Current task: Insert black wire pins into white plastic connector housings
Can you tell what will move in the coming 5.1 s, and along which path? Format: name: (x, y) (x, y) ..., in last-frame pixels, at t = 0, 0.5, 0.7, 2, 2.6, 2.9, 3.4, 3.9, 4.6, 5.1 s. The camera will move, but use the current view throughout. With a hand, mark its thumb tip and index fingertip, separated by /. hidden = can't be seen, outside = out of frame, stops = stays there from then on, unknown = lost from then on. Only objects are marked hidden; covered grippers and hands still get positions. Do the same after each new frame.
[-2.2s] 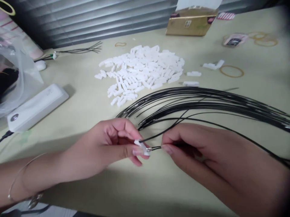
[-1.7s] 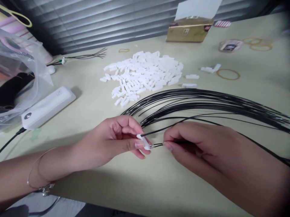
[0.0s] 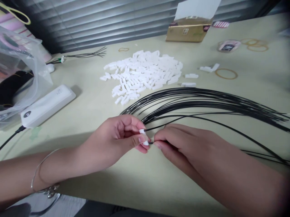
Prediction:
white connector housing with black wires: (144, 137) (144, 138) (147, 143) (146, 141) (148, 147) (145, 141) (143, 137) (144, 139) (144, 139) (147, 149)
black wire with metal pin: (152, 143) (150, 143) (202, 148) hidden hidden hidden hidden hidden hidden hidden
left hand: (149, 137)/(146, 133) (150, 137)/(148, 134) (151, 144)/(150, 142) (153, 141)/(149, 137) (154, 147)/(150, 146) (149, 141)/(145, 138) (147, 136)/(143, 132) (149, 137)/(145, 134) (152, 140)/(144, 135) (151, 154)/(145, 144)
right hand: (164, 140)/(157, 154) (162, 143)/(159, 158) (177, 109)/(176, 113) (170, 133)/(169, 145) (162, 117)/(161, 121) (172, 104)/(168, 109) (170, 133)/(177, 146) (162, 139)/(162, 150) (158, 143)/(152, 152) (189, 151)/(176, 161)

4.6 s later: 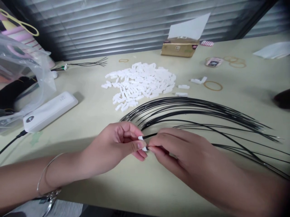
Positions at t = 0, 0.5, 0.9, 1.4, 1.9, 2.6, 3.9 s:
white connector housing with black wires: (143, 143) (146, 152) (143, 158) (142, 157) (141, 147) (140, 147) (141, 149)
left hand: (150, 144)/(143, 139) (150, 155)/(144, 148) (156, 166)/(146, 162) (155, 165)/(145, 158) (150, 148)/(142, 143) (146, 150)/(143, 144) (150, 151)/(147, 151)
right hand: (156, 147)/(150, 156) (181, 153)/(172, 163) (180, 178)/(169, 162) (156, 116)/(156, 123) (162, 139)/(178, 153) (169, 138)/(176, 152) unknown

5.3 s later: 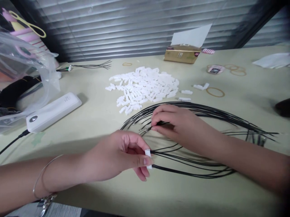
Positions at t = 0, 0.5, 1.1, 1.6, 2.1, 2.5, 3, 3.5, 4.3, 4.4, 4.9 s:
white connector housing with black wires: (149, 159) (147, 153) (147, 155) (149, 158) (147, 151) (145, 148) (145, 148) (145, 148) (145, 145) stops
black wire with metal pin: hidden hidden hidden hidden (172, 143) (165, 146) (165, 147) (153, 154) (165, 151) (156, 151) (154, 151)
left hand: (163, 160)/(149, 158) (158, 154)/(150, 153) (163, 160)/(151, 158) (159, 161)/(150, 157) (153, 151)/(147, 150) (150, 148)/(145, 146) (151, 148)/(146, 146) (160, 149)/(147, 149) (152, 145)/(146, 145) stops
right hand: (155, 124)/(155, 127) (172, 150)/(172, 158) (164, 152)/(163, 165) (156, 129)/(155, 132) (181, 134)/(189, 146) (173, 141)/(181, 152) (177, 146)/(182, 155) (164, 154)/(169, 171) (178, 144)/(176, 148) (171, 153)/(166, 159) (166, 149)/(163, 164)

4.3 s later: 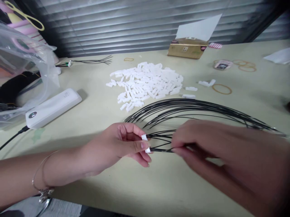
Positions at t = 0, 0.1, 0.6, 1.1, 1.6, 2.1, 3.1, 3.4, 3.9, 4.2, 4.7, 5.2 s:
black wire with metal pin: (167, 150) (158, 149) (155, 150) (154, 148) (153, 147) (151, 149) (159, 146) (162, 145) stops
left hand: (154, 144)/(147, 144) (154, 144)/(147, 143) (153, 145)/(146, 142) (152, 144)/(146, 141) (153, 146)/(146, 140) (152, 146)/(145, 142) (151, 143)/(145, 138) stops
right hand: (182, 143)/(179, 147) (173, 152)/(168, 158) (169, 148)/(164, 163) (174, 150)/(159, 161) (171, 151)/(159, 158) (164, 149)/(167, 163) unknown

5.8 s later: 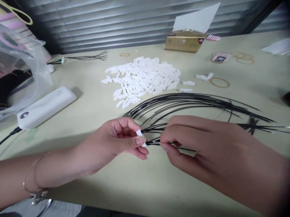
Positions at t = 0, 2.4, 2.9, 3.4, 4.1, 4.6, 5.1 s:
white connector housing: hidden hidden hidden hidden (134, 102) (140, 96) (160, 141)
black wire with metal pin: hidden hidden hidden hidden hidden (153, 99) (255, 124)

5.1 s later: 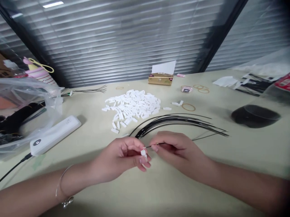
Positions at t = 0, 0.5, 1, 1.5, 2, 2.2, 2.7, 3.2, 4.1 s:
white connector housing: (144, 156) (145, 153) (146, 155) (143, 156) (144, 159) (147, 163) (151, 175) (143, 155) (143, 155)
black wire with metal pin: (193, 140) (187, 135) (177, 130) (181, 129) (192, 140) (176, 150) (190, 153) (167, 148) (171, 148)
black wire with metal pin: hidden hidden hidden hidden hidden hidden hidden (168, 134) (174, 137)
left hand: (149, 159)/(146, 157) (147, 153)/(150, 153) (149, 154)/(150, 156) (149, 155)/(150, 155) (150, 161)/(151, 160) (150, 168)/(153, 168) (159, 174)/(155, 179) (149, 154)/(147, 155) (147, 153)/(147, 153)
right hand: (154, 145)/(154, 154) (156, 148)/(156, 158) (158, 149)/(160, 160) (157, 151)/(159, 159) (153, 149)/(155, 155) (149, 130)/(145, 128) (151, 124)/(150, 127) (165, 135)/(163, 138) (170, 138)/(173, 141)

